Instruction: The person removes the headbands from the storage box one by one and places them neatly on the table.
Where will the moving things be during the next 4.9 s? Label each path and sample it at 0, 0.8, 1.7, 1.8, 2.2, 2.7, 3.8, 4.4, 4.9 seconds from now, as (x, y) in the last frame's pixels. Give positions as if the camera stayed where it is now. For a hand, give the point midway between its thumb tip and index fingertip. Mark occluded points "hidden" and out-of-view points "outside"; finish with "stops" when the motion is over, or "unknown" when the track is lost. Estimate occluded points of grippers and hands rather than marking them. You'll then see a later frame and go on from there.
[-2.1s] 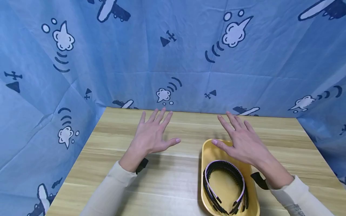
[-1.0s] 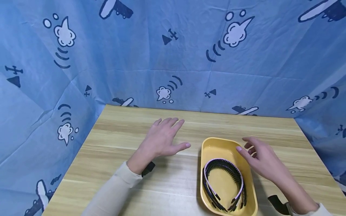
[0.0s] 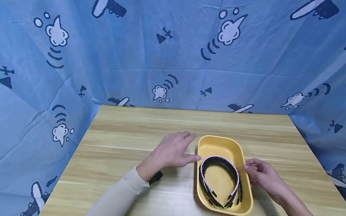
yellow plastic storage box: (224, 175) (221, 172) (213, 164) (213, 164) (211, 161) (209, 158) (207, 156) stops
pale pink headband: (220, 177) (220, 177) (220, 177) (220, 177) (220, 177) (220, 177) (206, 151) stops
left hand: (204, 146) (212, 153) (214, 152) (214, 152) (214, 148) (216, 144) stops
right hand: (247, 166) (243, 163) (235, 156) (234, 155) (232, 153) (231, 151) (229, 148) stops

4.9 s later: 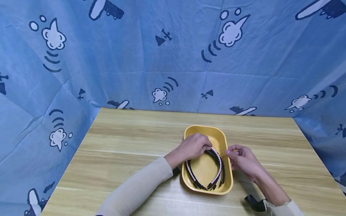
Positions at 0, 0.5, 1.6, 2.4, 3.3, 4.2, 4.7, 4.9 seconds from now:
pale pink headband: (204, 166) (204, 166) (203, 166) (202, 162) (192, 158) (183, 154) (178, 150) (176, 148)
left hand: (217, 149) (217, 148) (218, 148) (217, 144) (207, 141) (197, 137) (192, 133) (189, 132)

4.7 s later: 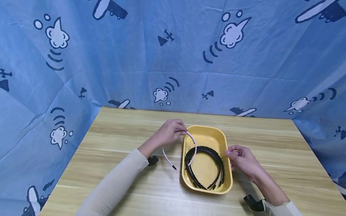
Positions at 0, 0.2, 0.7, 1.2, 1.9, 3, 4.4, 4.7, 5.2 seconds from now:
pale pink headband: (180, 148) (178, 147) (172, 142) (168, 139) (168, 141) (168, 141) (168, 144) stops
left hand: (192, 133) (190, 132) (185, 127) (181, 126) (181, 127) (181, 128) (181, 131) stops

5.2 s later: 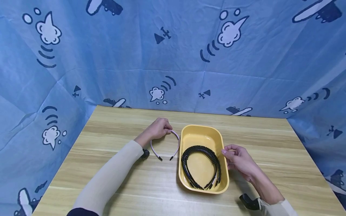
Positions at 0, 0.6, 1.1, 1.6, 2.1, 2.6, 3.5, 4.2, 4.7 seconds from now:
left hand: (177, 131) (178, 129) (181, 127) (185, 126) (191, 128) (198, 130) (206, 137) (211, 143) (213, 146)

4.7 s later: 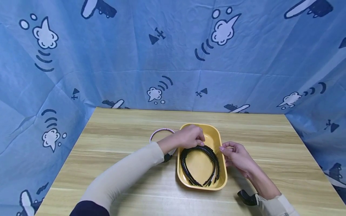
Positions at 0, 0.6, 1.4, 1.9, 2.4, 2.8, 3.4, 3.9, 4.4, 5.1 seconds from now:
black toothed headband: (198, 164) (198, 164) (199, 165) (199, 164) (199, 165) (199, 165) (199, 164) (199, 162) (198, 161) (197, 157)

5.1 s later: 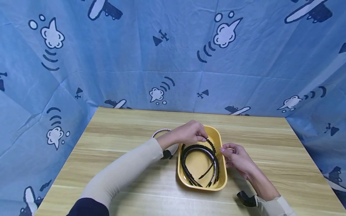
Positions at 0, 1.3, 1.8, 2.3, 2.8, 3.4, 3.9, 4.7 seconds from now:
black toothed headband: (198, 157) (184, 147) (178, 142) (172, 139) (164, 137) (155, 137) (150, 137) (141, 137)
left hand: (212, 140) (198, 129) (191, 126) (185, 123) (177, 123) (168, 122) (162, 122) (152, 122)

